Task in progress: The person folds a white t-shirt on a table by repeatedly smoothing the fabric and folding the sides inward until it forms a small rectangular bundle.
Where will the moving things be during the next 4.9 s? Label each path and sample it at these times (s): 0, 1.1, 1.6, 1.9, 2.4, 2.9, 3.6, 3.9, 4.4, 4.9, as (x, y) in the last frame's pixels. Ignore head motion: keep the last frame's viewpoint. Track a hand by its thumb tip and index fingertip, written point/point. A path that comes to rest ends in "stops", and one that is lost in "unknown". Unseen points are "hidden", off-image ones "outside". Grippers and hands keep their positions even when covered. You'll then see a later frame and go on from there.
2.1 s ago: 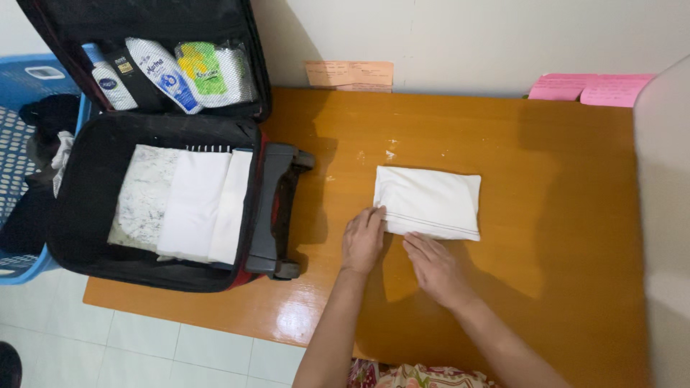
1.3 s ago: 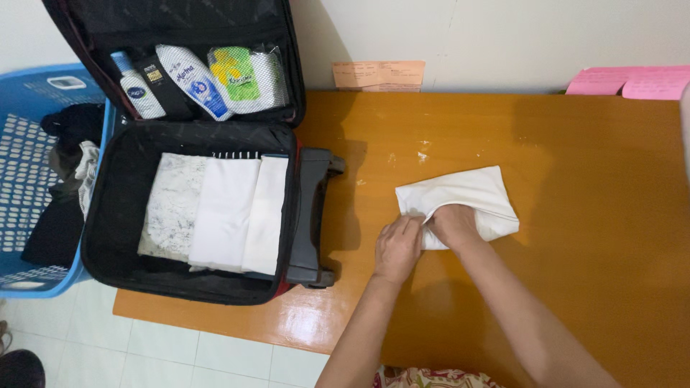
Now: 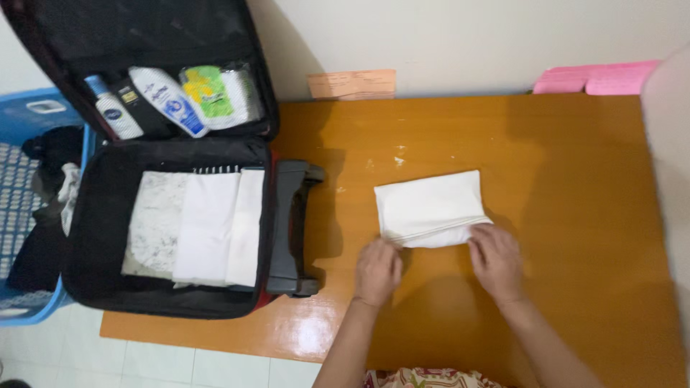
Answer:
folded white t-shirt: (431, 209) (436, 197) (439, 212) (436, 210) (434, 212) (429, 210) (423, 196) (422, 196) (424, 204) (426, 213)
left hand: (394, 258)/(395, 250) (485, 193)/(474, 172) (475, 241)/(464, 234) (453, 251)/(443, 243) (409, 257)/(407, 238) (379, 220)/(379, 213) (380, 233)/(376, 231) (375, 232)/(374, 229) (372, 195)/(367, 196) (370, 197)/(368, 196)
right hand: (472, 244)/(474, 233) (501, 226)/(507, 228) (495, 241)/(500, 236) (487, 257)/(493, 257) (465, 276)/(471, 275) (407, 251)/(398, 226) (388, 229)/(392, 216) (387, 234)/(389, 222) (385, 239)/(391, 243) (389, 262)/(395, 263)

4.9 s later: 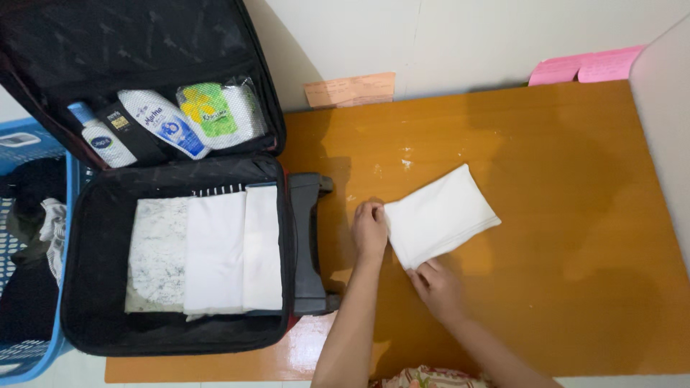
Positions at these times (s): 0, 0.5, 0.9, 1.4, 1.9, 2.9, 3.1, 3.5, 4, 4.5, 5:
folded white t-shirt: (441, 217) (441, 211) (443, 216) (441, 216) (437, 214) (435, 218) (435, 216) (433, 217) (426, 220) (429, 219) (433, 223)
left hand: (380, 206)/(378, 205) (444, 259)/(442, 218) (437, 265)/(441, 237) (464, 228)/(453, 202) (467, 164)/(460, 158) (418, 260)/(416, 244) (419, 254)/(421, 237) (413, 271)/(407, 258) (402, 270)/(398, 267) (400, 274)/(396, 273) (403, 282)/(399, 279)
right hand: (410, 271)/(416, 272) (484, 222)/(479, 232) (490, 220)/(498, 229) (474, 217)/(481, 192) (490, 214)/(496, 217) (464, 276)/(451, 262) (436, 258)/(426, 240) (417, 227)/(418, 198) (397, 235)/(399, 216) (400, 226)/(401, 205) (459, 231)/(464, 214)

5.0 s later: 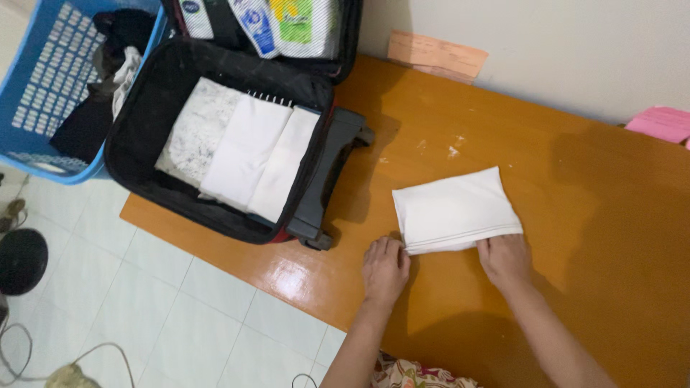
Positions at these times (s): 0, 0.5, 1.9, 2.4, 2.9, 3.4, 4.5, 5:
folded white t-shirt: (457, 212) (463, 214) (473, 244) (464, 243) (489, 241) (495, 240) (497, 246) (502, 239)
left hand: (403, 251)/(400, 247) (421, 253)/(427, 229) (424, 238)/(429, 246) (421, 246)/(411, 234) (448, 273)/(428, 278) (449, 282)/(444, 274) (476, 192)/(469, 188) (475, 188)/(478, 184)
right hand: (478, 232)/(491, 219) (527, 238)/(526, 232) (517, 190)/(517, 189) (490, 234)/(509, 212) (490, 313)/(507, 308) (524, 303)/(526, 303) (448, 286)/(475, 256) (483, 294)/(494, 266)

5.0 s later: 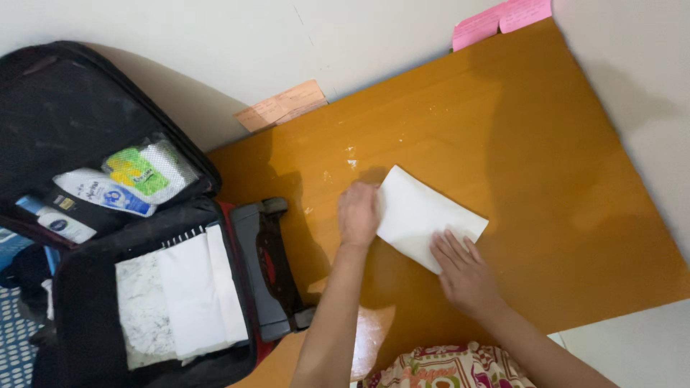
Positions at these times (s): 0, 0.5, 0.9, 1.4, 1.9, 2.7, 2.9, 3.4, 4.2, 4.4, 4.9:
folded white t-shirt: (425, 219) (423, 226) (430, 230) (433, 235) (439, 233) (435, 237) (436, 239) (416, 240) (432, 269) (427, 277) (376, 287)
left hand: (375, 195)/(376, 189) (403, 182)/(402, 159) (384, 198)/(379, 196) (382, 208)/(374, 211) (424, 229)/(425, 210) (452, 243)/(444, 220) (452, 243)/(443, 217) (388, 246)/(366, 235) (411, 294)/(393, 281) (405, 302)/(386, 287) (361, 332)/(324, 309)
right hand: (445, 272)/(435, 244) (477, 238)/(490, 212) (474, 196)/(476, 198) (411, 254)/(411, 223) (451, 236)/(453, 207) (494, 269)/(493, 267) (490, 266)/(493, 269) (495, 269)/(490, 270) (452, 253)/(445, 247) (452, 259)/(440, 248) (407, 258)/(395, 239)

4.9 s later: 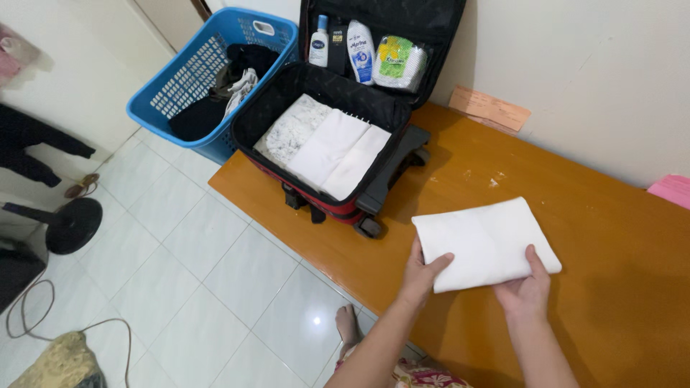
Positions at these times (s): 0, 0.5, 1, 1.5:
folded white t-shirt: (484, 246) (441, 175) (384, 124) (340, 122)
left hand: (451, 256)/(430, 226) (403, 189)/(380, 165) (348, 142)/(331, 125) (307, 133)/(290, 117)
right hand: (531, 247)/(522, 236) (475, 173)/(477, 170) (416, 117)/(422, 111) (383, 99)/(390, 93)

